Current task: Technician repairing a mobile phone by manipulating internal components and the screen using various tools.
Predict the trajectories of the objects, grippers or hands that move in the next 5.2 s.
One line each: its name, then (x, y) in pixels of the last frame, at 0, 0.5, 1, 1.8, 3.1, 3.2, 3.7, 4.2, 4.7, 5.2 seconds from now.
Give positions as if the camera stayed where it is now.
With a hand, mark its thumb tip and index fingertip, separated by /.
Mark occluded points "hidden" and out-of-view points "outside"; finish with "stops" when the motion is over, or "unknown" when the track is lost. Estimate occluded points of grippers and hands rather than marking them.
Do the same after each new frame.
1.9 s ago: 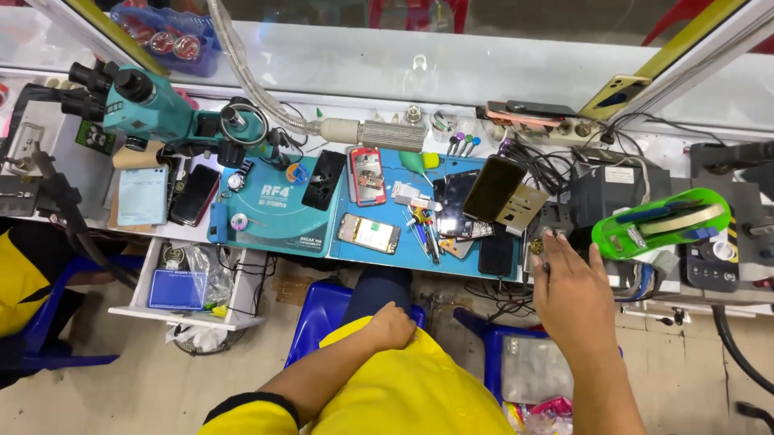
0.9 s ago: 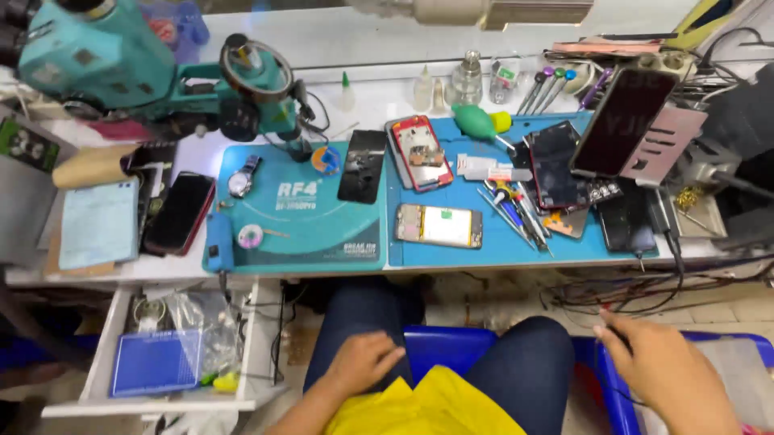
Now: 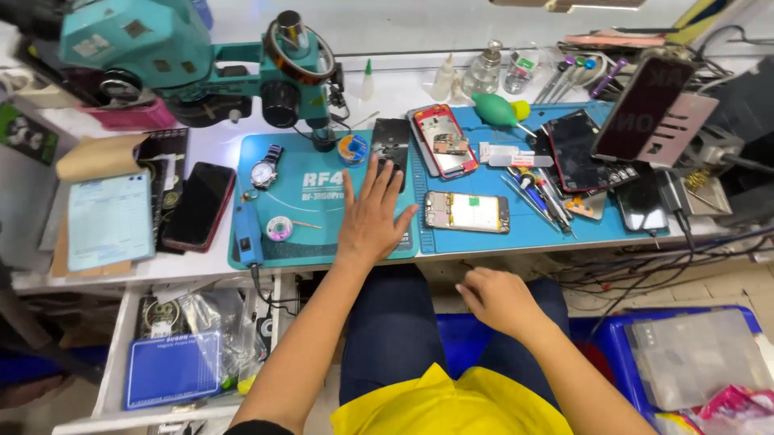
stack of black and red phone screens: (576, 152) (576, 152) (576, 152) (585, 156) (564, 145) (564, 146) (574, 139) (571, 135) (568, 132) (571, 145)
silver display panel with orange flex cable: (588, 205) (588, 205) (588, 205) (588, 205) (588, 205) (588, 205) (588, 205) (588, 205) (603, 192) (580, 201)
flat black phone: (641, 203) (641, 203) (641, 203) (683, 186) (677, 189) stops
left hand: (420, 206)/(402, 173) (420, 211)/(403, 181) (583, 235)/(597, 223) (598, 214)/(591, 206) (556, 194)/(554, 161) (552, 193)/(552, 159) (555, 182)/(567, 149) (544, 165)/(555, 138) (544, 163)/(553, 137) (562, 181)/(573, 164)
right hand: (462, 290)/(469, 293) (531, 310)/(518, 288) (651, 231)/(666, 213) (674, 215)/(674, 197) (576, 189)/(567, 189) (568, 191)/(561, 189) (583, 184)/(577, 178) (601, 208)/(599, 204) (628, 192)/(637, 188) (623, 188)/(626, 184)

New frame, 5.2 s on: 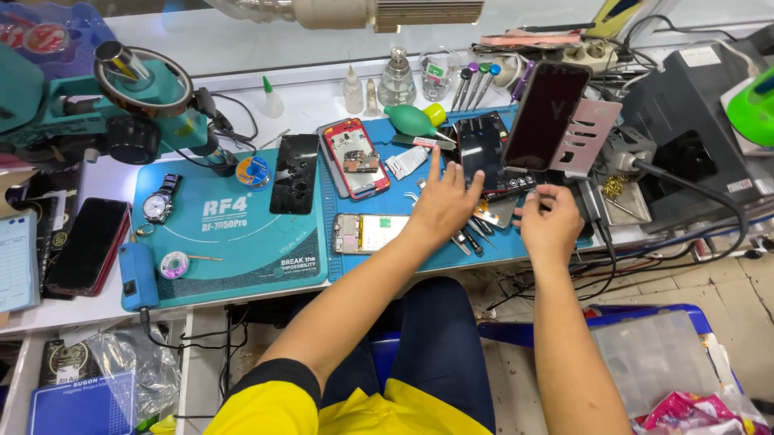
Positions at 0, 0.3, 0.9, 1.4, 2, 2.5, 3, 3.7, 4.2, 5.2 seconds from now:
cracked black phone screen: (294, 174) (294, 174) (294, 174) (294, 174) (294, 174) (294, 174) (288, 171) (296, 128) (296, 172) (316, 161)
green rubber air blower: (410, 120) (410, 120) (400, 115) (420, 95) (375, 123) (375, 123) (375, 123) (375, 123) (375, 123) hidden
white drawer: (106, 377) (106, 377) (106, 377) (106, 377) (106, 377) (98, 395) (96, 404) (100, 396) (110, 401) (116, 395)
left hand: (474, 192)/(483, 174) (477, 202)/(483, 179) (354, 237)/(354, 227) (359, 242)/(362, 230) (325, 307)/(333, 295) (152, 425)/outside (158, 427)/outside (151, 428)/outside (154, 427)/outside (165, 425)/outside
right hand: (532, 198)/(537, 192) (515, 197)/(512, 193) (391, 131)/(401, 98) (416, 108)/(424, 81) (351, 165)/(387, 186) (238, 284)/(244, 280) (300, 216)/(269, 136) (312, 180)/(278, 73) (318, 204)/(278, 120) (345, 141)/(334, 126)

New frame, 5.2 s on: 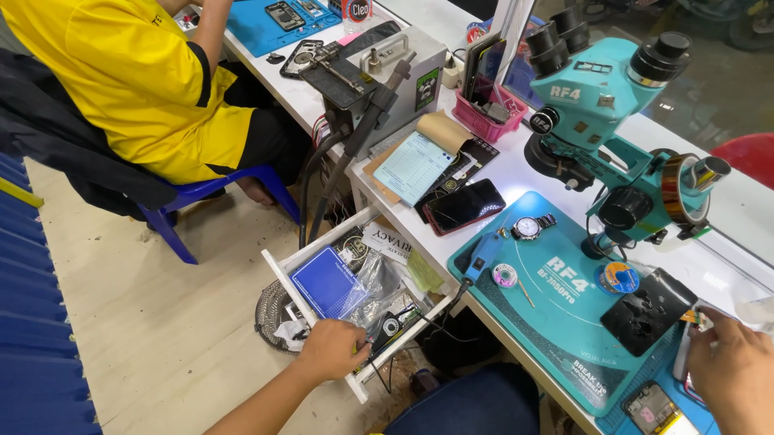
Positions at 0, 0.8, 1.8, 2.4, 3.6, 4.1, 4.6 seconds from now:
clear plastic bag: (377, 285) (380, 300) (340, 269) stops
dark wallet-like case: hidden hidden hidden (385, 280) (381, 297) (370, 298) (371, 303)
left hand: (368, 345)/(354, 353) (399, 306)/(391, 269) (372, 304)/(402, 291) (368, 308)/(399, 261) (354, 315)/(395, 278) (348, 307)/(390, 287) (364, 220)/(361, 246)
right hand: (702, 331)/(705, 310) (467, 421)/(463, 397) (473, 407)/(469, 391) stops

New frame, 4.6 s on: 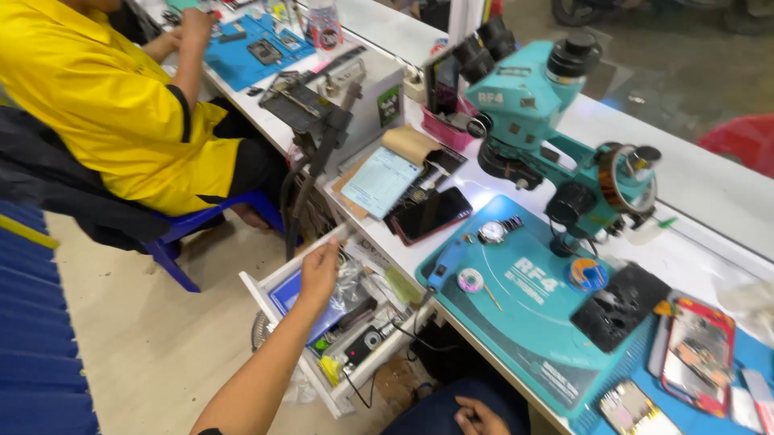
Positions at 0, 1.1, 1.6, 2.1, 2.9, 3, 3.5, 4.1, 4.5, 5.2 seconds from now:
left hand: (333, 240)/(332, 265) (385, 288)/(388, 285) (286, 253)/(291, 251) (317, 271)/(337, 262) (328, 287)/(351, 280) (328, 287)/(350, 282) (317, 292)/(340, 285) (123, 330)/(160, 293) (271, 323)/(285, 342) (641, 434)/(675, 411)
right hand: (458, 410)/(455, 402) (466, 427)/(465, 409) (465, 425)/(463, 406) (456, 415)/(450, 396) (471, 402)/(462, 386) (467, 405)/(461, 389) (451, 394)/(444, 377) (370, 345)/(357, 334) (346, 322)/(332, 307) (740, 434)/(686, 357)

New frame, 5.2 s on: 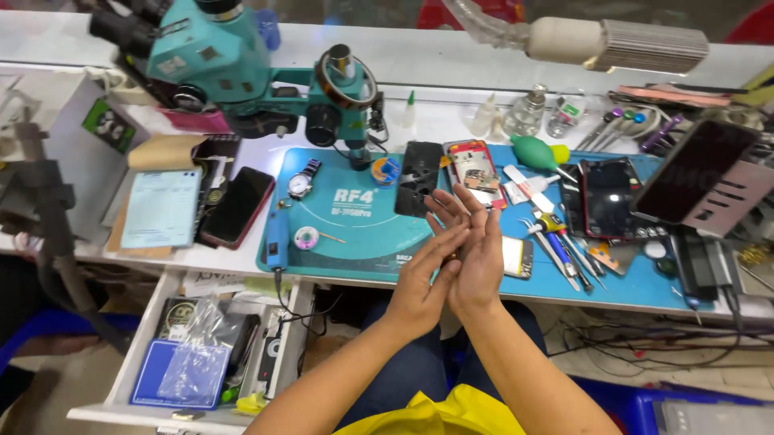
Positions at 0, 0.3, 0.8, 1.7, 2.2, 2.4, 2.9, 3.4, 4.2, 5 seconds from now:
small black spool of copper wire: hidden (440, 221) (469, 216) (464, 214) (467, 223) (469, 221) (474, 235) (460, 235) (422, 228) (382, 244)
left hand: (455, 258)/(462, 227) (413, 205)/(439, 200) (463, 192)/(463, 195) (474, 193)/(471, 195) (468, 204)/(474, 203) (471, 208)/(475, 197) (466, 224)/(474, 213) (444, 229)/(446, 220) (418, 212)/(424, 207) (429, 237)/(426, 221)
right hand: (496, 214)/(454, 188) (480, 223)/(482, 202) (473, 212)/(478, 196) (524, 221)/(521, 229) (485, 219)/(484, 211) (485, 215)/(483, 210) (479, 234)/(484, 224) (472, 236)/(475, 239) (480, 227)/(479, 232) (431, 233)/(432, 236)

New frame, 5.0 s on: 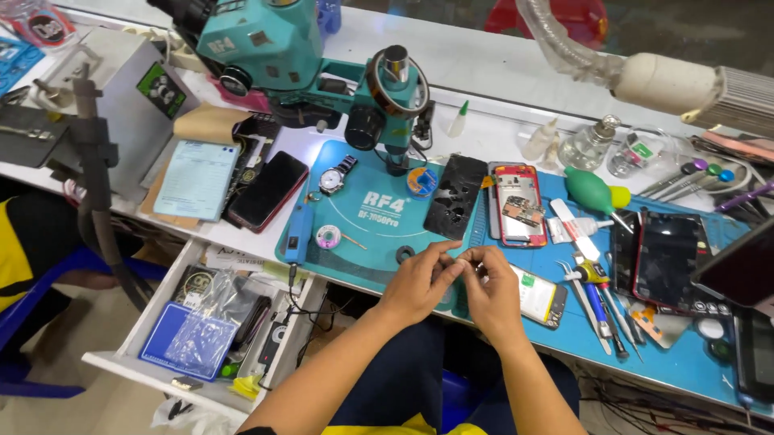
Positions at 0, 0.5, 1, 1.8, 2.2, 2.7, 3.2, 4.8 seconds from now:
opened phone with exposed battery: (530, 295) (530, 295) (530, 295) (518, 291) (507, 289) (511, 284) (520, 279) (520, 279)
left hand: (459, 268)/(459, 248) (460, 267)/(458, 266) (462, 269)/(457, 269) (471, 274)/(466, 275) (466, 269)/(464, 271) (467, 270)/(464, 272) (473, 278)/(468, 278) (485, 273)/(492, 270)
right hand: (462, 260)/(462, 264) (522, 294)/(516, 301) outside/(579, 412) (524, 318)/(528, 281) (532, 304)/(513, 274) (537, 302)/(516, 270) (589, 280)/(584, 275) unknown

